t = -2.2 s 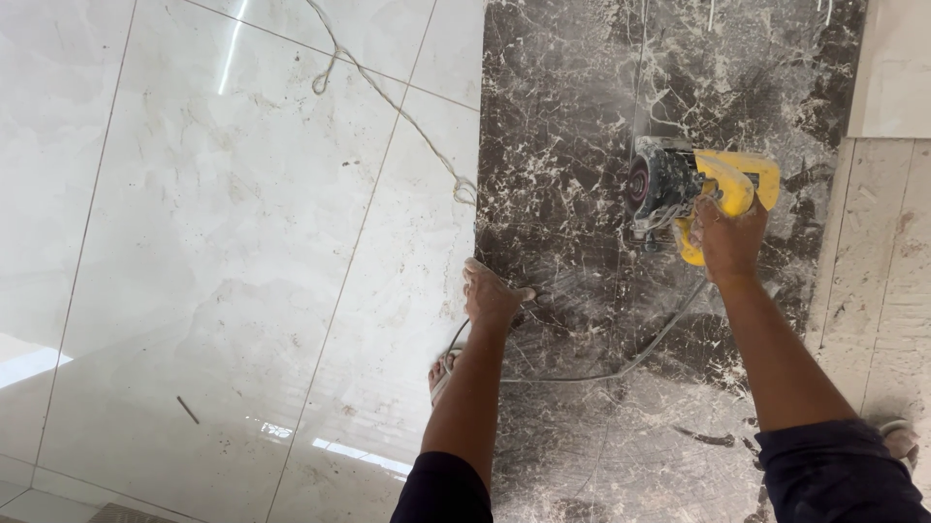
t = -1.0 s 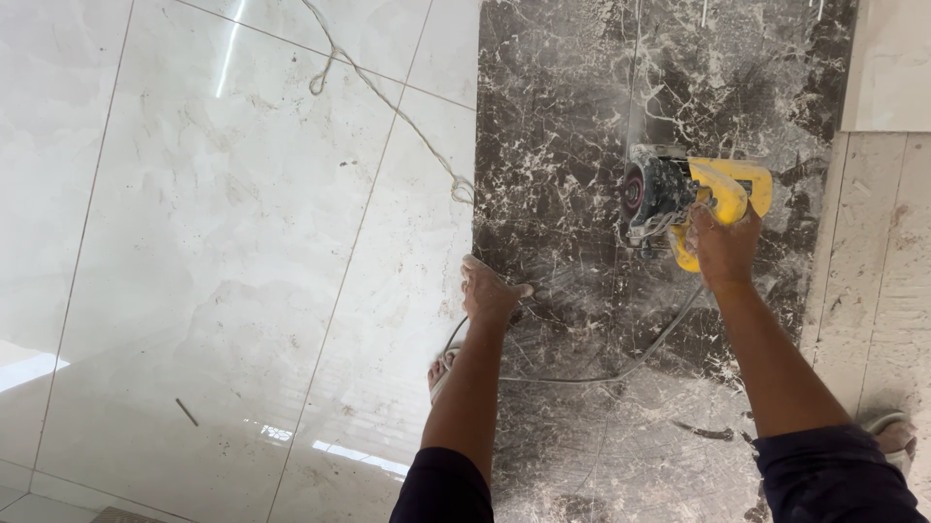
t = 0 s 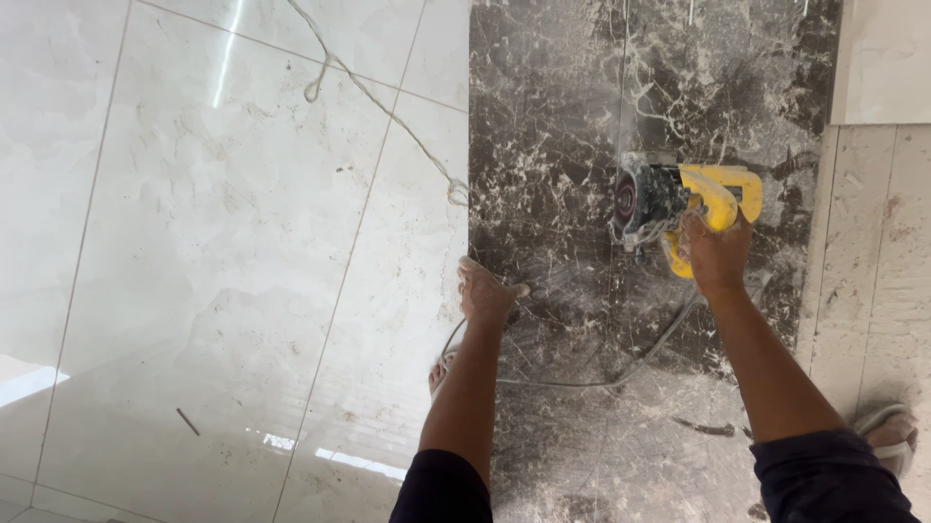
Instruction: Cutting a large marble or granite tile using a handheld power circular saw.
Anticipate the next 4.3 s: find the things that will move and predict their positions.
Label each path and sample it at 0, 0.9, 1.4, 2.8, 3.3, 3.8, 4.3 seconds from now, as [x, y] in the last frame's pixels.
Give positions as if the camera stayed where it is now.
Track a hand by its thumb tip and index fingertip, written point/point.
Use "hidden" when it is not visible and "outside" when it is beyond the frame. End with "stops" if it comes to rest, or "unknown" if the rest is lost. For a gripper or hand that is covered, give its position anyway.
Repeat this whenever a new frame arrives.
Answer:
yellow handheld circular saw: [685, 205] [683, 217] [688, 226] [678, 240] [674, 244] [673, 251] [669, 256]
right hand: [689, 216]/[700, 200] [689, 230]/[699, 213] [685, 235]/[693, 220] [673, 250]/[680, 236] [668, 255]/[678, 239] [665, 262]/[676, 248] [662, 266]/[672, 253]

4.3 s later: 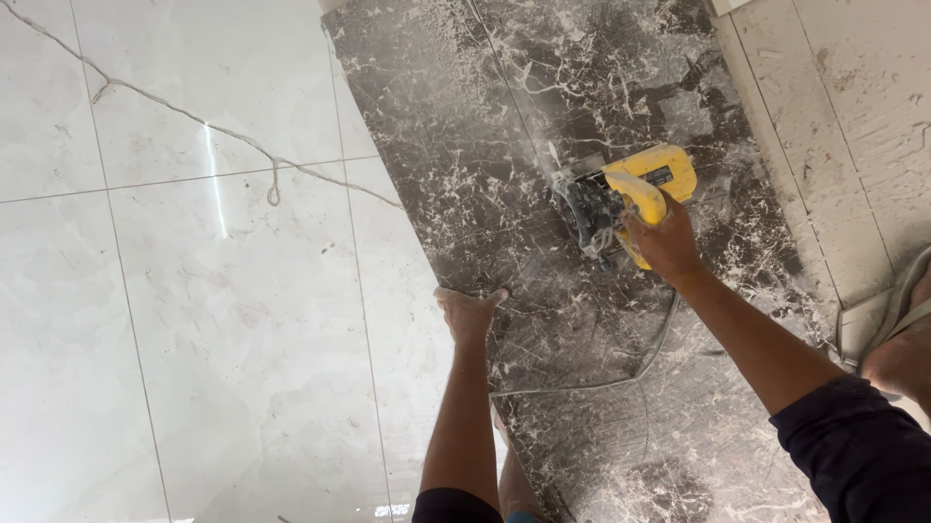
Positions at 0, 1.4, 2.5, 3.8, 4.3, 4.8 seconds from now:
yellow handheld circular saw: [627, 200] [631, 213] [631, 221] [630, 231] stops
left hand: [506, 293]/[433, 294] [504, 291]/[430, 293] [501, 291]/[429, 292] [502, 296]/[427, 296] [521, 333]/[444, 326] [520, 330]/[444, 325]
right hand: [624, 214]/[630, 196] [630, 229]/[635, 209] [630, 238]/[636, 217] [633, 249]/[640, 228] stops

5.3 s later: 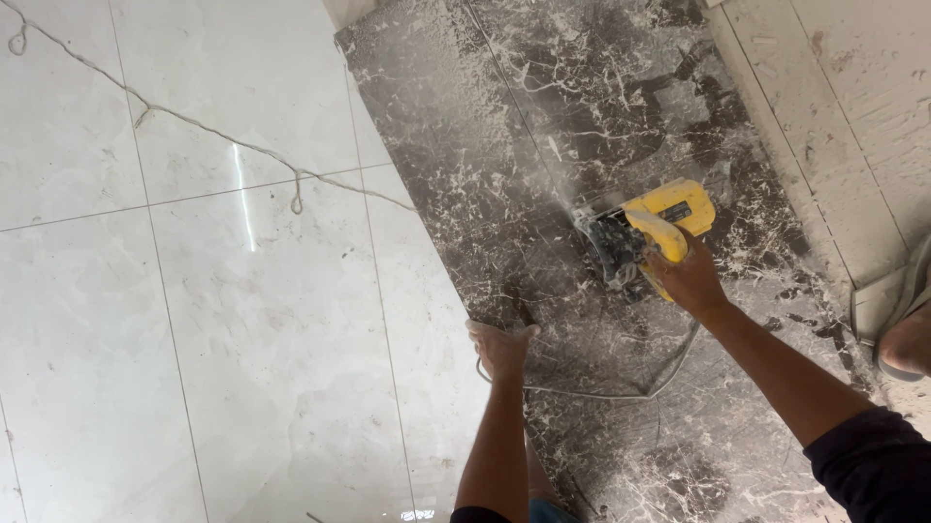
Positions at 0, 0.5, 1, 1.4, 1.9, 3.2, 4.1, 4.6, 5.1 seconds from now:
yellow handheld circular saw: [646, 235] [650, 240] [650, 246] [649, 244] [649, 244] [639, 221] [627, 191] [621, 174] [615, 157]
right hand: [647, 251]/[656, 229] [648, 257]/[655, 238] [651, 264]/[660, 245] [649, 264]/[656, 244] [648, 265]/[660, 241] [636, 236]/[643, 216] [624, 207]/[630, 188] [618, 189]/[623, 171] [610, 171]/[614, 153]

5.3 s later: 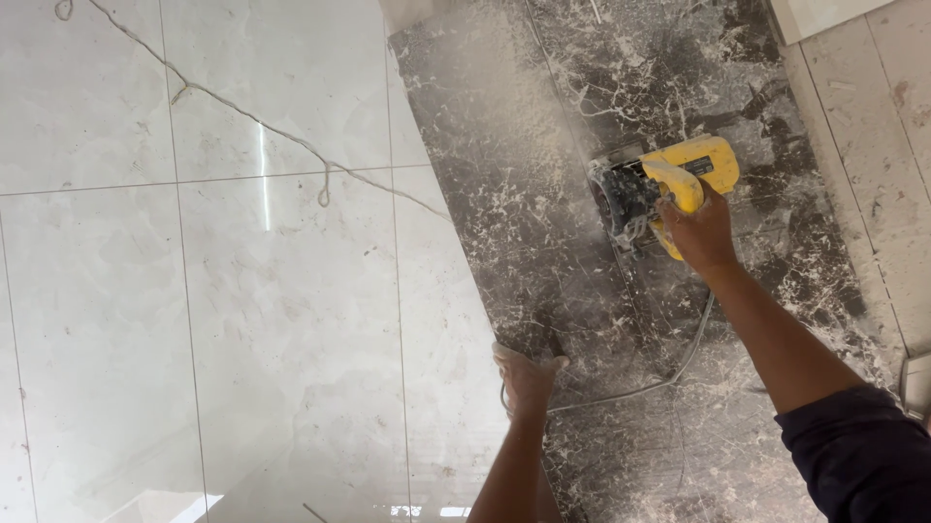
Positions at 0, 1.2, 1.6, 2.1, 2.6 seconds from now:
yellow handheld circular saw: [665, 189] [721, 302] [755, 415] [759, 417] [760, 427]
right hand: [660, 203]/[664, 184] [728, 299]/[741, 280] [760, 402]/[777, 426] [759, 396]/[769, 415] [761, 403]/[766, 405]

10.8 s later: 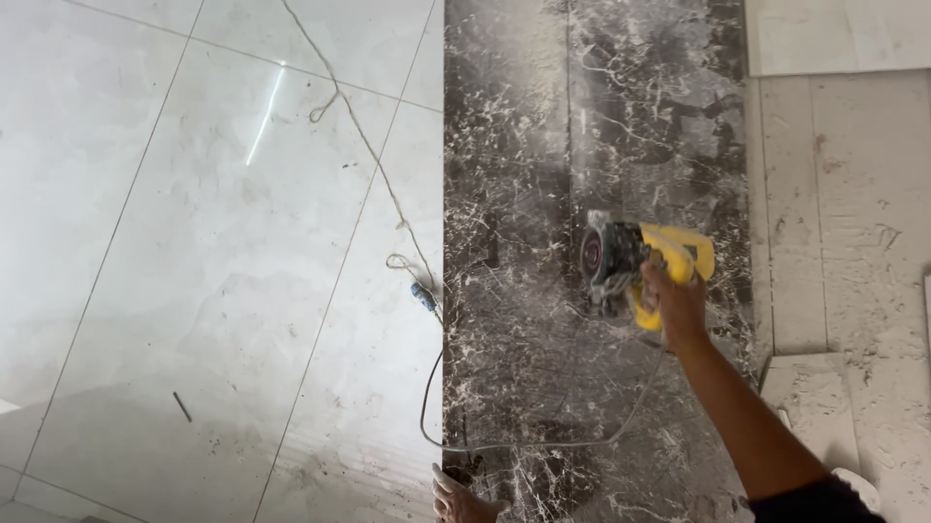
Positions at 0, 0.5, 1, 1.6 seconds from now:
yellow handheld circular saw: [644, 264] [630, 242] stops
right hand: [644, 269]/[649, 268] [626, 241]/[633, 240] stops

